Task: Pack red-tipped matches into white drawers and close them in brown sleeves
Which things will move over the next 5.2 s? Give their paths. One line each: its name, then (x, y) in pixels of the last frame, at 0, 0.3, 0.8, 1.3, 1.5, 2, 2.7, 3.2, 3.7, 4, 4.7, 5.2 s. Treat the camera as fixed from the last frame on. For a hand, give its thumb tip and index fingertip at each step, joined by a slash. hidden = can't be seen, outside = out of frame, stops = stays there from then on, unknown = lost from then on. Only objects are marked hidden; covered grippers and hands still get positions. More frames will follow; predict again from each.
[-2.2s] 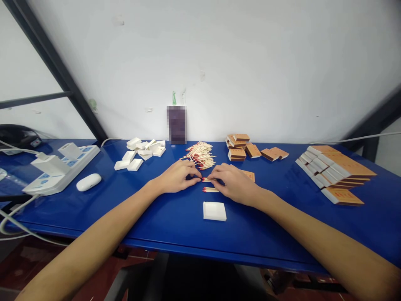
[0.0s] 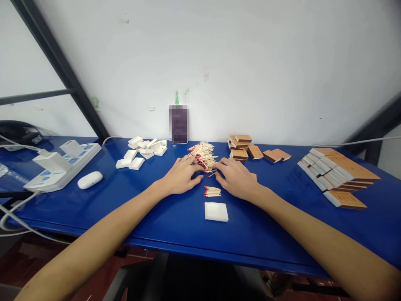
left hand: (203, 176)/(205, 172) (200, 175)/(202, 175) (197, 180)/(198, 182) (194, 174)/(194, 176) (199, 176)/(199, 178) (206, 179)/(207, 181) (206, 181)/(211, 181) (201, 176)/(207, 170) stops
right hand: (216, 172)/(214, 171) (217, 175)/(216, 177) (218, 176)/(215, 181) (216, 180)/(213, 184) (215, 180)/(210, 183) (214, 181)/(213, 185) (220, 170)/(217, 170) (219, 170)/(213, 169) stops

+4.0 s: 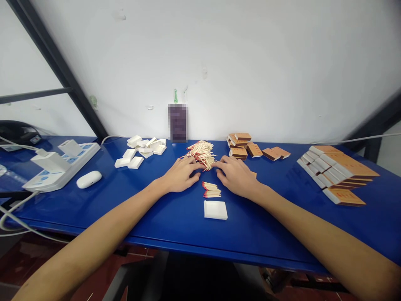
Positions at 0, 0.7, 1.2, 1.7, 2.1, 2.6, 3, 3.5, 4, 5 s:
left hand: (200, 174)/(206, 170) (200, 175)/(206, 168) (200, 174)/(205, 169) (200, 175)/(205, 170) (200, 174)/(204, 172) (200, 174)/(206, 173) (200, 173)/(201, 175) (203, 174)/(203, 176) (199, 177)/(206, 182) (190, 164)/(194, 164)
right hand: (218, 169)/(213, 167) (218, 169)/(212, 167) (218, 169)/(212, 167) (218, 170)/(213, 168) (218, 170)/(214, 169) (217, 172)/(215, 173) (215, 175)/(213, 178) (213, 178)/(210, 180) (216, 172)/(212, 176) (219, 171)/(219, 175)

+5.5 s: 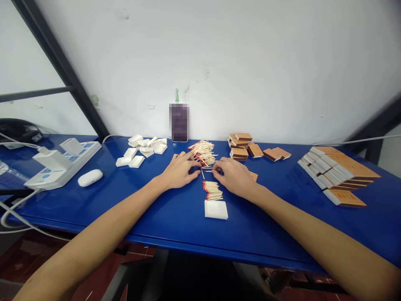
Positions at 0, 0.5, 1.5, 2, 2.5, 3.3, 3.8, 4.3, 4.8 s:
left hand: (200, 172)/(201, 168) (206, 172)/(203, 171) (206, 173)/(204, 177) (186, 162)/(186, 163) (188, 166)/(191, 168) (194, 172)/(195, 171) (190, 170)/(191, 168) stops
right hand: (215, 168)/(216, 173) (212, 167)/(213, 171) (218, 173)/(215, 176) (212, 178)/(208, 182) (216, 169)/(210, 166) (216, 169)/(208, 167) (217, 169)/(210, 167) (217, 169)/(209, 167) (209, 169)/(212, 169)

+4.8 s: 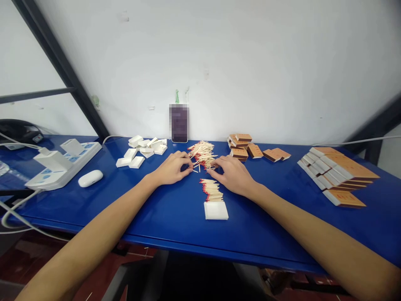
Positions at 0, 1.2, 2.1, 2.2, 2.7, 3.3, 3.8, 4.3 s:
left hand: (193, 170)/(193, 171) (193, 163)/(193, 165) (196, 167)/(201, 164) (196, 167)/(200, 166) (200, 173)/(204, 174) (190, 166)/(198, 164) (193, 171)/(204, 171) (198, 173)/(203, 171)
right hand: (209, 170)/(212, 169) (216, 170)/(210, 168) (213, 173)/(208, 176) (213, 174)/(207, 177) (213, 173)/(206, 175) (214, 169)/(214, 171) (212, 173)/(211, 176) (211, 173)/(205, 172)

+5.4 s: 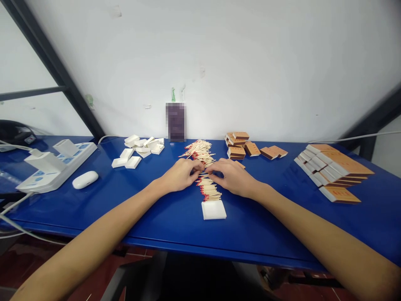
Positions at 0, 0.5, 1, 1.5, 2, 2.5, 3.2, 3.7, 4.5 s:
white matchbox drawer: (214, 210) (214, 210) (214, 210) (214, 210) (214, 210) (214, 210) (212, 208) (210, 203) (210, 203)
bunch of red-tipped matches: (209, 189) (210, 189) (209, 191) (208, 185) (207, 182) (208, 182) (214, 179) (209, 180) (208, 178)
left hand: (198, 172)/(203, 174) (198, 178)/(203, 180) (194, 183)/(197, 186) (200, 187)/(198, 184) (203, 187)/(197, 182) (201, 186)/(196, 182) (214, 218)/(211, 203) (207, 183)/(204, 173) (202, 182)/(202, 181)
right hand: (210, 175)/(206, 175) (212, 183)/(203, 176) (215, 202)/(200, 178) (208, 192)/(200, 180) (208, 188)/(202, 181) (209, 186)/(202, 180) (210, 187)/(207, 183) (210, 182)/(205, 181) (210, 180)/(206, 179)

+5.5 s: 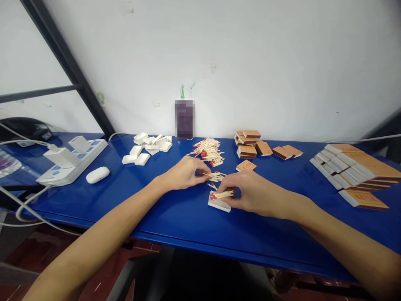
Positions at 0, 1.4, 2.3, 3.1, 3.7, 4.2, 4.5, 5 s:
white matchbox drawer: (219, 202) (220, 201) (214, 200) (214, 200) (211, 205) stops
bunch of red-tipped matches: (222, 195) (221, 199) (215, 198) (214, 199) (211, 203) (214, 202) (211, 202) (211, 201)
left hand: (210, 178)/(212, 179) (228, 212)/(224, 199) (223, 215)/(223, 194) (224, 206)/(225, 201) (207, 201)/(218, 194) (221, 199)/(220, 197) (220, 199)/(219, 197) (217, 220)/(221, 200)
right hand: (224, 198)/(219, 200) (231, 195)/(237, 201) (230, 198)/(235, 199) (224, 185)/(225, 190) (218, 194)/(222, 195) (233, 195)/(234, 194) (236, 194)/(237, 193) (232, 187)/(232, 190)

